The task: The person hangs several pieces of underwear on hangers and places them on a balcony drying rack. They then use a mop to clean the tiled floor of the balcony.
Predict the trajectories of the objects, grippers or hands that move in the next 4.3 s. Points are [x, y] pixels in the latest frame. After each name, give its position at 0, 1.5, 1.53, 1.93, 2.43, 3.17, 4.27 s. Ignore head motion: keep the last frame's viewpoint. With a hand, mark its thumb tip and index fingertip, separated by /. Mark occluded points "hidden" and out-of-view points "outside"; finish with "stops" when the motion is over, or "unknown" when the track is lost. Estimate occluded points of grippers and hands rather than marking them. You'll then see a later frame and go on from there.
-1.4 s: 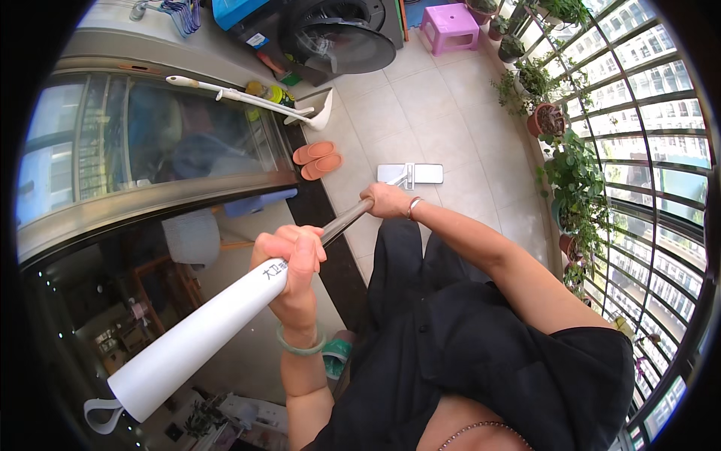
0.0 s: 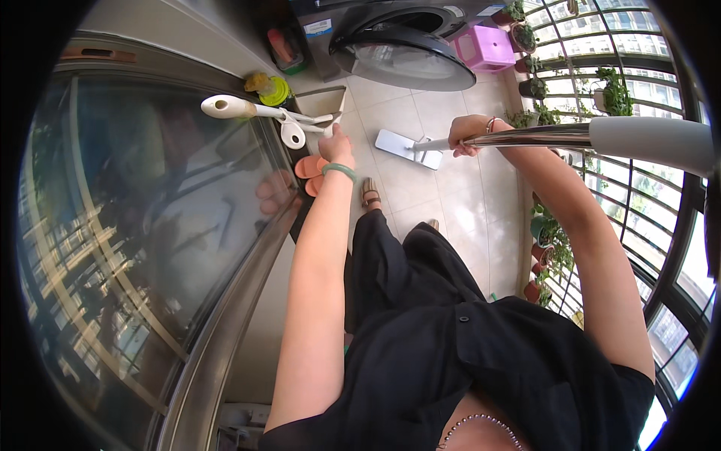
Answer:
white flat mop with metal pole: [496, 140] [405, 84] [405, 84] [415, 127] [443, 177] [461, 187] [510, 150]
white broom and dustpan set: [295, 120] [300, 146] [301, 146] [284, 156] [288, 155] [298, 101] [302, 112]
left hand: [337, 121]/[333, 132] [324, 164]/[312, 157] [327, 168]/[313, 159] [288, 165]/[285, 165] [285, 149]/[279, 150] [302, 98]/[294, 98] [366, 137]/[347, 118]
right hand: [454, 148]/[455, 152] [366, 91]/[372, 95] [365, 91]/[371, 95] [384, 122]/[376, 117] [413, 166]/[409, 162] [439, 170]/[421, 155] [479, 141]/[472, 127]

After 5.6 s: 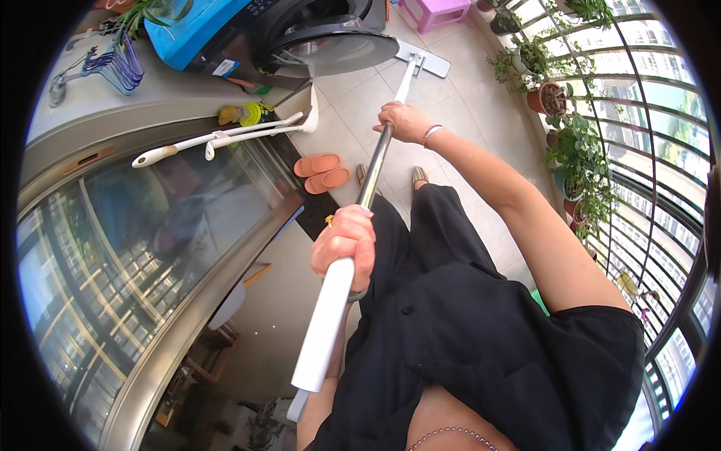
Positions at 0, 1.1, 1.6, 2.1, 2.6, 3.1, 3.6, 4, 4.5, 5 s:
white flat mop with metal pole: [383, 144] [337, 220] [390, 147] [348, 185] [371, 133] [338, 201] [400, 156] [471, 105] [503, 154] [407, 239]
left hand: [373, 243]/[362, 257] [292, 332]/[292, 342] [376, 235]/[360, 250] [302, 302]/[296, 307] [354, 178]/[347, 199] [310, 257]/[308, 278] [385, 216]/[386, 235] [486, 129]/[481, 149] [515, 185]/[507, 199] [398, 298]/[382, 311]
right hand: [375, 132]/[386, 130] [349, 200]/[350, 198] [389, 129]/[397, 131] [351, 170]/[359, 168] [372, 120]/[376, 119] [337, 192]/[339, 189] [393, 151]/[395, 148] [455, 97]/[455, 98] [480, 140]/[482, 142] [395, 216]/[398, 218]

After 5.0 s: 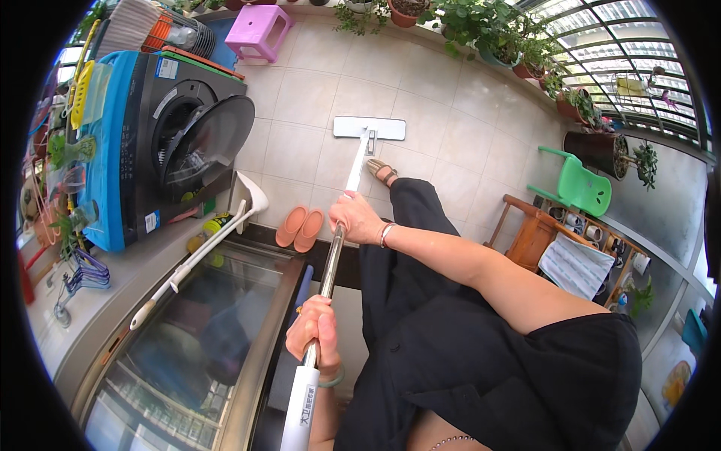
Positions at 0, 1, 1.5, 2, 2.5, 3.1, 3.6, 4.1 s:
white flat mop with metal pole: [337, 242] [555, 138] [554, 120] [487, 123] [394, 259] [412, 159] [385, 278] [426, 144]
left hand: [325, 313]/[325, 334] [580, 167]/[574, 166] [579, 134]/[573, 130] [520, 166]/[507, 174] [415, 345]/[406, 360] [420, 225]/[414, 244] [389, 364]/[393, 374] [432, 207]/[429, 224]
right hand: [335, 225]/[339, 224] [528, 129]/[536, 135] [529, 116]/[534, 121] [458, 124]/[461, 124] [382, 246]/[383, 245] [403, 150]/[405, 149] [379, 264]/[382, 263] [414, 139]/[416, 139]

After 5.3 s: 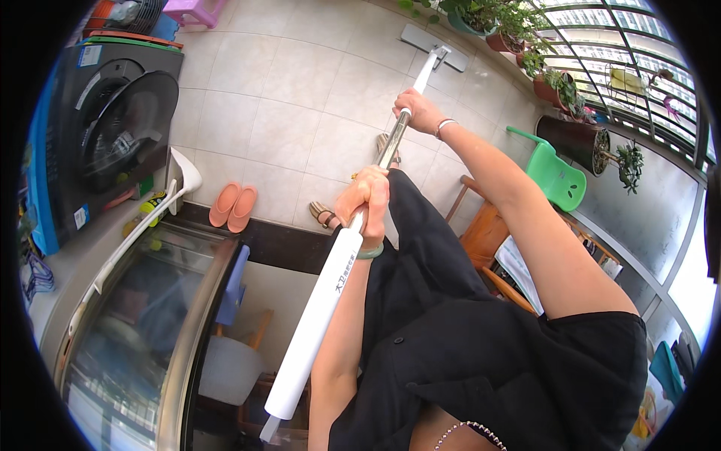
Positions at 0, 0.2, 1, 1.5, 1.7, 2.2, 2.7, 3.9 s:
white flat mop with metal pole: [400, 126] [367, 197] [421, 188] [363, 252] [315, 294] [451, 196] [412, 232] [440, 235]
left hand: [377, 180]/[374, 203] [327, 282]/[325, 297] [405, 267]/[394, 287] [357, 367]/[337, 381] [319, 419]/[307, 426] [456, 275]/[438, 292] [404, 318]/[385, 329] [436, 310]/[420, 322]
right hand: [395, 112]/[400, 113] [364, 176]/[366, 176] [404, 174]/[405, 175] [343, 226]/[348, 226] [296, 268]/[303, 267] [426, 181]/[427, 182] [391, 209]/[395, 211] [416, 212]/[419, 213]

